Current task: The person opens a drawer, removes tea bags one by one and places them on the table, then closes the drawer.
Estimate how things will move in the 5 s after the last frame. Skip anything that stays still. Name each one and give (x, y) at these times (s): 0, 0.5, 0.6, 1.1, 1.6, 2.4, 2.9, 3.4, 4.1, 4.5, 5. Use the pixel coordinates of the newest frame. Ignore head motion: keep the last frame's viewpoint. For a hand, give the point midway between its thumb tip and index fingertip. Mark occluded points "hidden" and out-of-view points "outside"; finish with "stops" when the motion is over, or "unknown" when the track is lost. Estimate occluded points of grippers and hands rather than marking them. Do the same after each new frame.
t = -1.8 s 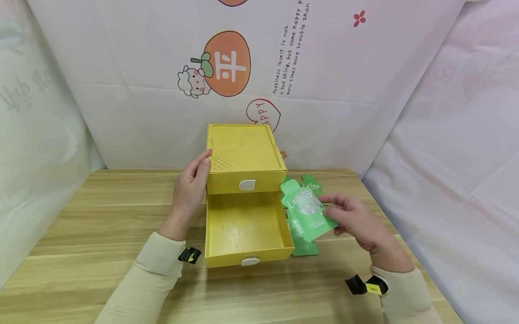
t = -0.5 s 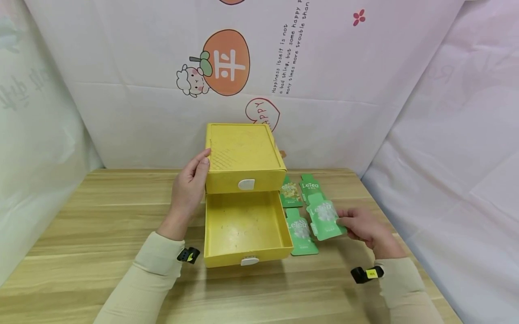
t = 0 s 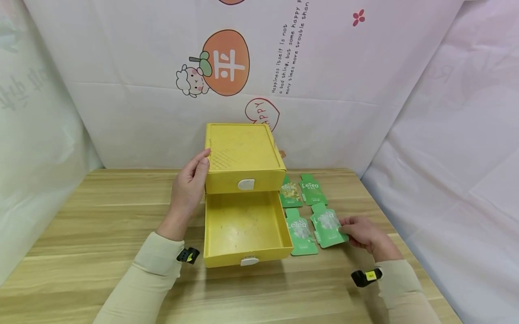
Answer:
right hand: (344, 227) (344, 233) (344, 234) (345, 235) (345, 235) (345, 236) (337, 218) (328, 206) (311, 205) (298, 211) (278, 223)

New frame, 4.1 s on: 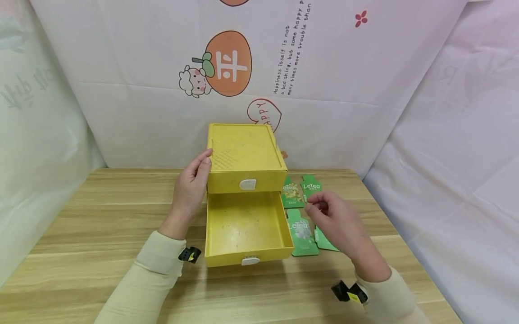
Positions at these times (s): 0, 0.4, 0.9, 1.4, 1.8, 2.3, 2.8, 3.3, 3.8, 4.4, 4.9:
yellow drawer with white handle: (249, 230) (249, 230) (249, 230) (249, 230) (249, 230) (248, 230) (249, 230) (248, 230) (248, 230) (248, 225) (247, 218)
right hand: (312, 205) (299, 211) (279, 223) (263, 240) (252, 255) (256, 255) (255, 255) (250, 260) (252, 260) (255, 251) (255, 241)

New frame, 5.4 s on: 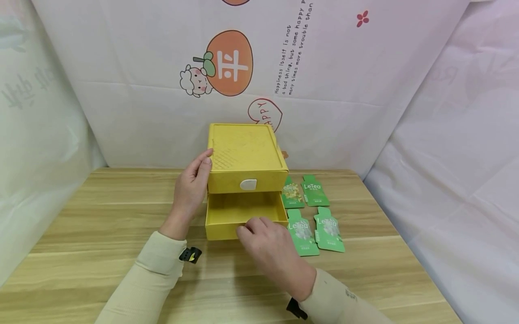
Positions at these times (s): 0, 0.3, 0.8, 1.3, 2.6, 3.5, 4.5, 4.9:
yellow drawer with white handle: (247, 212) (247, 211) (246, 207) (245, 205) (243, 200) stops
right hand: (253, 231) (254, 228) (253, 221) (252, 214) (249, 200) (250, 199) (250, 217) (251, 219)

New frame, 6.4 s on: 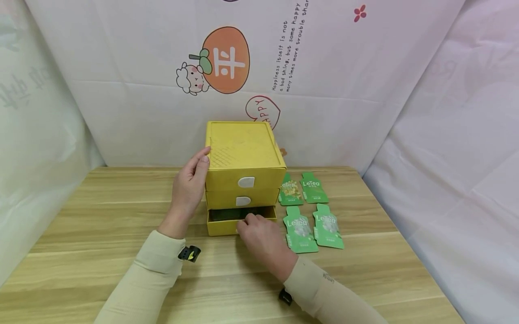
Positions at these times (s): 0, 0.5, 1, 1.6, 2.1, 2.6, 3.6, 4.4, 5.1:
yellow drawer with white handle: (242, 221) (242, 224) (243, 227) (243, 232) (244, 237) (244, 241) stops
right hand: (251, 229) (251, 235) (254, 243) (255, 256) (254, 266) (255, 271) (252, 281) (253, 249) (260, 234)

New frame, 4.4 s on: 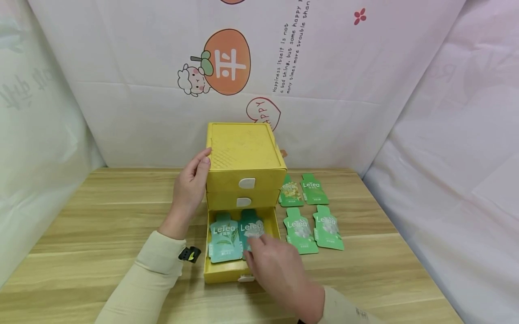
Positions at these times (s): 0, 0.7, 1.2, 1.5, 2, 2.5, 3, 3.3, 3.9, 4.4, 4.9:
dark teal tea bag with white flower: (252, 232) (252, 232) (246, 234) (247, 233) (248, 232) (249, 234) (252, 234) (251, 234) (253, 235) (259, 234) (268, 237)
right hand: (254, 250) (260, 235) (259, 233) (258, 235) (258, 234) (261, 233) (262, 229) (262, 227) (265, 225) (268, 220) (277, 221)

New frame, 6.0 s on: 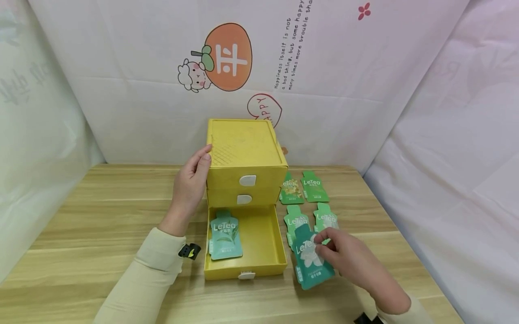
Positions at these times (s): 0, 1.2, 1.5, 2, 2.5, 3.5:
dark teal tea bag with white flower: (311, 258) (315, 288) stops
right hand: (320, 247) (328, 285) (329, 286) (330, 286) (328, 278) (289, 236)

